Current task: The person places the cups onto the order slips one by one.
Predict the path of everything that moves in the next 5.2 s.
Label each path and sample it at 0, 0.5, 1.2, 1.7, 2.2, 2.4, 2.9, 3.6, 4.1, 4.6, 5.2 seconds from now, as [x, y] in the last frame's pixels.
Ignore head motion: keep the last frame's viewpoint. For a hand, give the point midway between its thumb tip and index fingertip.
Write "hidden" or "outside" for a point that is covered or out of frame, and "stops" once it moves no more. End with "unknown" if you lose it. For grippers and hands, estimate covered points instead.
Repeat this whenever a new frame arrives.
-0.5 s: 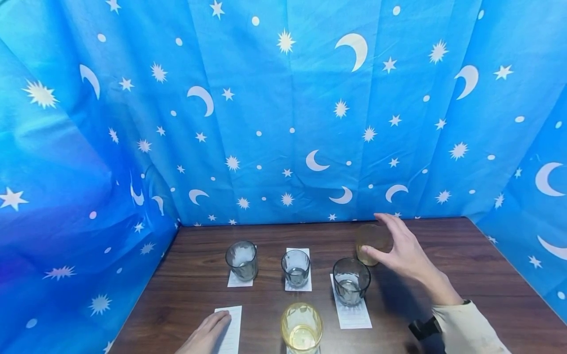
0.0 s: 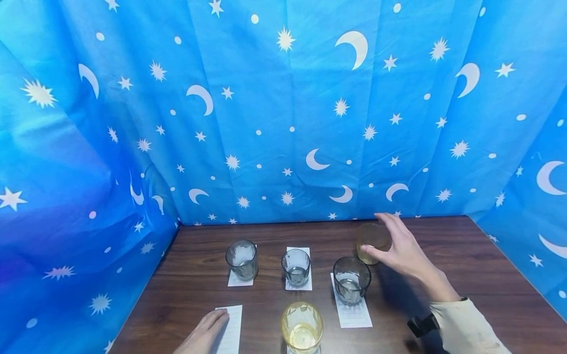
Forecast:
amber glass cup: [372, 244] [372, 244] [372, 244] [372, 244] [372, 244] [372, 244] [371, 244] [372, 244] [378, 238] [373, 231] [358, 230]
right hand: [372, 231] [373, 234] [372, 233] [373, 230] [372, 231] [372, 231] [373, 234] [374, 233] [378, 228] [372, 221] [357, 222]

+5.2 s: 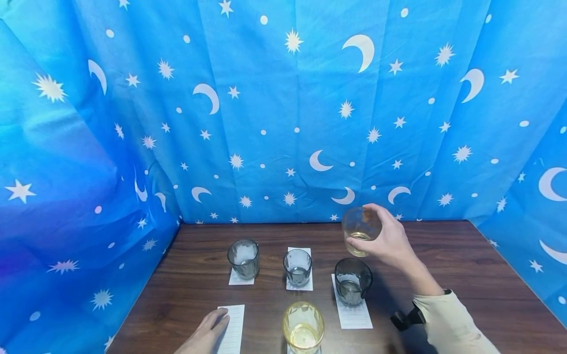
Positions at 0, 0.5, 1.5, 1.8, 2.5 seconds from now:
amber glass cup: [361, 231] [346, 235] [299, 255] [280, 263] [254, 278]
right hand: [360, 224] [345, 228] [295, 253] [277, 264] [252, 278]

